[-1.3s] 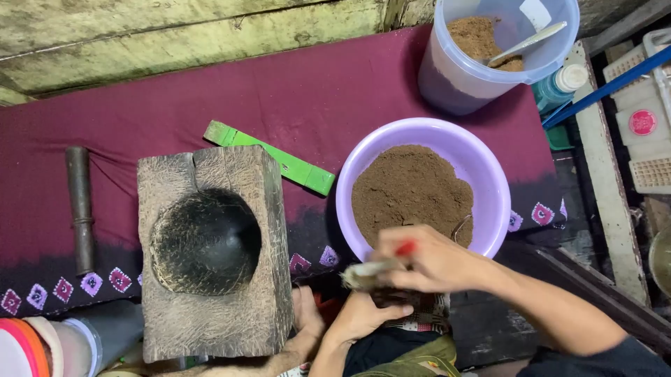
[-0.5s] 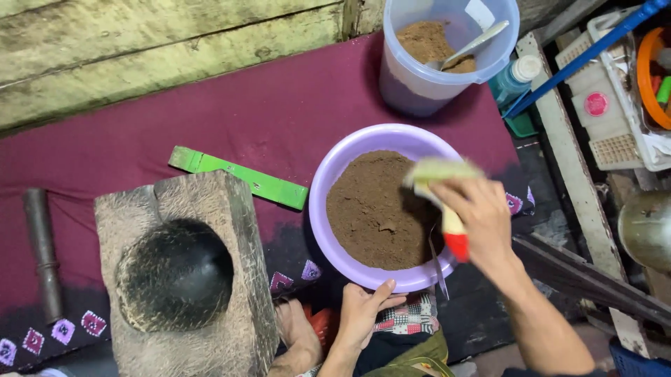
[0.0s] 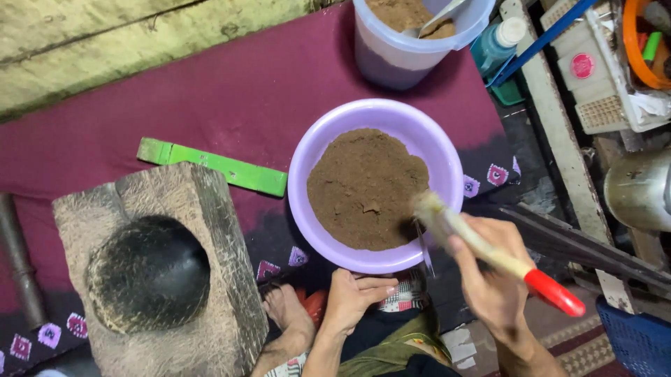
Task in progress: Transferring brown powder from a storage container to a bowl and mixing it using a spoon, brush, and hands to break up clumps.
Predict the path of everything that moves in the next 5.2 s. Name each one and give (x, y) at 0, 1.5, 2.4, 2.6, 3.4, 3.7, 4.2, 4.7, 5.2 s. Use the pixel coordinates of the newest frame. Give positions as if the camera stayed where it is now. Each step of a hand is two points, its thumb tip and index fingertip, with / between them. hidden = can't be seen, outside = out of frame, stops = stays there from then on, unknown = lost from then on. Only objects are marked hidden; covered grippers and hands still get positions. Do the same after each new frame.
purple plastic bowl of brown powder: (375, 186) (375, 186) (375, 186) (375, 186) (383, 189) (380, 194) (366, 197) stops
paintbrush with red-tipped handle: (482, 247) (523, 200) (478, 136) (472, 154) (464, 162) stops
metal spoon: (421, 241) (421, 241) (421, 241) (421, 241) (421, 241) (421, 241) (421, 241) (406, 220) (421, 217)
left hand: (391, 294)/(383, 267) (299, 260)/(316, 255) (323, 260)/(332, 256) (340, 251)/(338, 247) (309, 221)/(307, 215) (307, 227)/(301, 223) (300, 227)/(297, 227) (299, 225)/(296, 224) (300, 228)/(293, 223)
right hand: (453, 241)/(461, 223) (508, 198)/(510, 195) (462, 136)/(477, 117) (471, 154)/(464, 132) (437, 213)/(447, 200) (443, 216)/(451, 199) (382, 263)/(380, 252) (372, 255)/(375, 260) (429, 229)/(426, 226)

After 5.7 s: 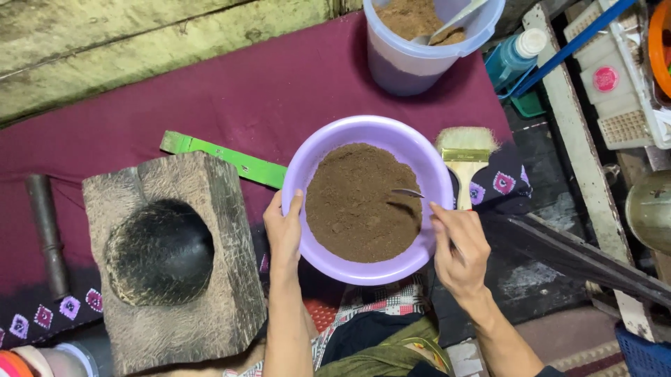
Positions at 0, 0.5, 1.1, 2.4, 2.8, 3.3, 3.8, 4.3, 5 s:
metal spoon: (428, 203) (454, 201) (435, 201) (429, 205) (426, 207) (412, 228) (375, 234) (384, 239) (389, 245)
left hand: (300, 194)/(298, 189) (295, 189)/(296, 184) (320, 192)/(318, 184) (350, 197)/(353, 192) (336, 220)/(337, 213) (337, 237)/(338, 226) (346, 240)/(339, 216) (359, 251)/(345, 210) (326, 226)/(316, 207)
right hand: (436, 217)/(429, 204) (471, 203)/(457, 197) (452, 205)/(438, 196) (445, 208)/(426, 203) (438, 214)/(428, 203) (422, 247)/(416, 228) (383, 227)/(366, 228) (359, 244)/(352, 240) (366, 235)/(362, 234)

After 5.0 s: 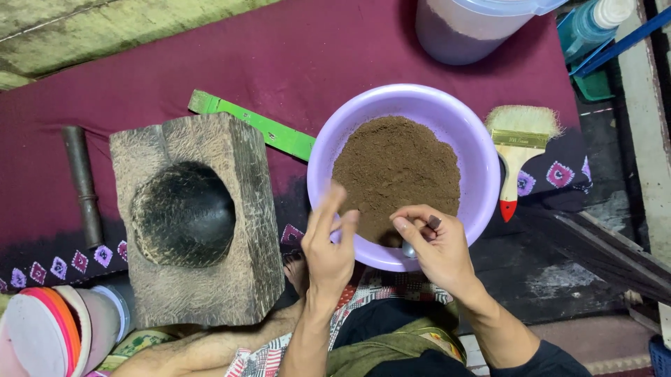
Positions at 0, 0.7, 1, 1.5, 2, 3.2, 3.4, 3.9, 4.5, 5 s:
purple plastic bowl of brown powder: (404, 177) (404, 177) (404, 177) (404, 177) (404, 177) (421, 188) (423, 188) (425, 195) (480, 217) (472, 220)
metal spoon: (420, 237) (363, 267) (364, 267) (370, 278) (384, 278) hidden hidden hidden hidden hidden
left hand: (354, 210)/(345, 190) (335, 268)/(344, 275) (332, 260)/(336, 253) (331, 269)/(325, 240) (323, 248)/(328, 234) (315, 182)/(320, 182) (320, 189)/(324, 185) (323, 185)/(324, 182) (375, 187)/(372, 180) (372, 167)/(371, 157)
right hand: (395, 223)/(391, 222) (353, 260)/(343, 256) (350, 266)/(350, 267) (357, 276)/(341, 259) (370, 260)/(367, 267) (486, 214)/(484, 219) (495, 205)/(490, 214) (497, 221)/(491, 235) (530, 243)/(525, 251) (505, 266)/(503, 269)

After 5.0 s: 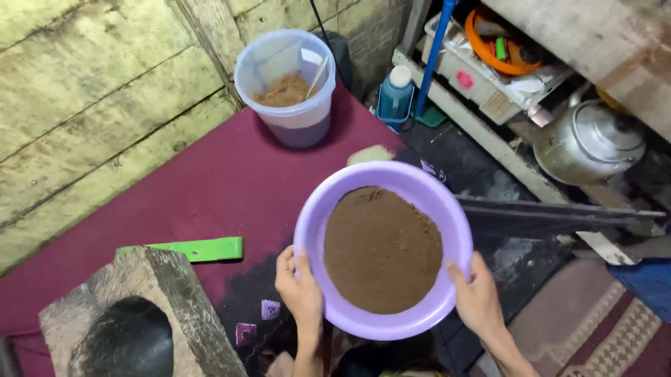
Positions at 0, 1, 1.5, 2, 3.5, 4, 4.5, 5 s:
purple plastic bowl of brown powder: (383, 249) (386, 253) (366, 257) (352, 254) (345, 264) (341, 265) (339, 260) (344, 259)
left hand: (301, 254)/(298, 247) (311, 269)/(300, 266) (297, 285)/(286, 283) (284, 294)/(274, 292) (260, 300)/(284, 315) stops
right hand: (452, 268)/(454, 272) (450, 258)/(461, 258) (431, 248)/(441, 247) (420, 244)/(428, 244) (411, 248)/(417, 240) (408, 247)/(414, 241) (408, 243)/(411, 233) (416, 242)/(422, 239)

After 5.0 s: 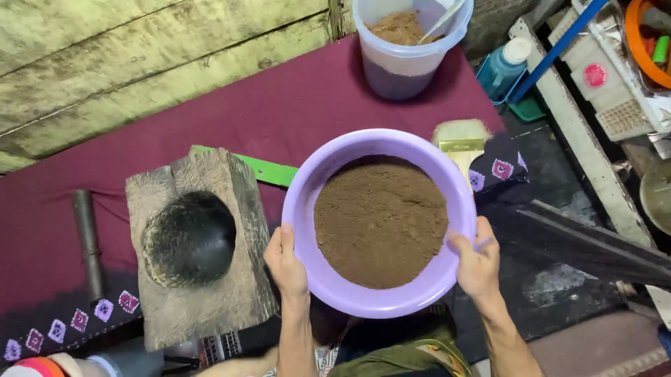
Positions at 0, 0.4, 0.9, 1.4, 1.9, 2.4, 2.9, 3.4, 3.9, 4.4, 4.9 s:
purple plastic bowl of brown powder: (379, 222) (380, 229) (383, 231) (389, 227) (376, 222) (372, 225) (356, 209) (354, 208) (358, 202) (370, 208) (371, 213)
metal spoon: (479, 246) (478, 244) (481, 248) (494, 255) (473, 231) (467, 226) (446, 207) (434, 198) (439, 183) (445, 190) (450, 197)
left hand: (286, 223)/(299, 251) (294, 230)/(300, 255) (295, 228)/(305, 251) (294, 214)/(308, 239) (288, 231)/(306, 243) (287, 223)/(296, 247) (271, 215)/(283, 238) (275, 214)/(290, 234) (279, 223)/(296, 235) (293, 229)/(298, 230) (296, 230)/(298, 231)
right hand: (450, 235)/(457, 235) (451, 237)/(457, 239) (453, 239)/(460, 243) (454, 244)/(465, 249) (441, 226)/(450, 227) (438, 224)/(443, 225) (421, 203)/(424, 205) (414, 197)/(416, 204) (418, 185)/(423, 194) (429, 188)/(433, 191) (431, 195)/(431, 196)

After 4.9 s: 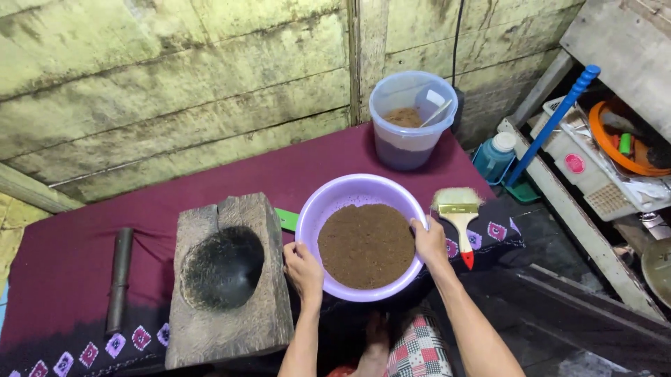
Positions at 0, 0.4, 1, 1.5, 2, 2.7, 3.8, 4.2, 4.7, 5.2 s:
purple plastic bowl of brown powder: (362, 238) (358, 246) (377, 287) (384, 289) (386, 284) (375, 284) (349, 227) stops
metal spoon: (425, 224) (429, 229) (467, 277) (477, 296) (486, 289) (459, 277) (429, 329) (436, 318) (425, 349) (430, 343)
left hand: (299, 244)/(301, 247) (294, 257)/(296, 258) (298, 295)/(308, 294) (300, 296)/(311, 302) (301, 294)/(310, 299) (303, 290)/(313, 295) (366, 337)/(360, 325) (353, 324)/(349, 319) (389, 343)/(392, 337) (417, 347)/(407, 365)
right hand: (409, 222)/(411, 225) (408, 234)/(409, 236) (440, 269)/(439, 271) (447, 282)/(442, 285) (450, 279)/(450, 282) (441, 273)/(438, 283) (421, 341)/(426, 330) (437, 304)/(432, 299) (419, 363)/(416, 352) (433, 366)/(432, 350)

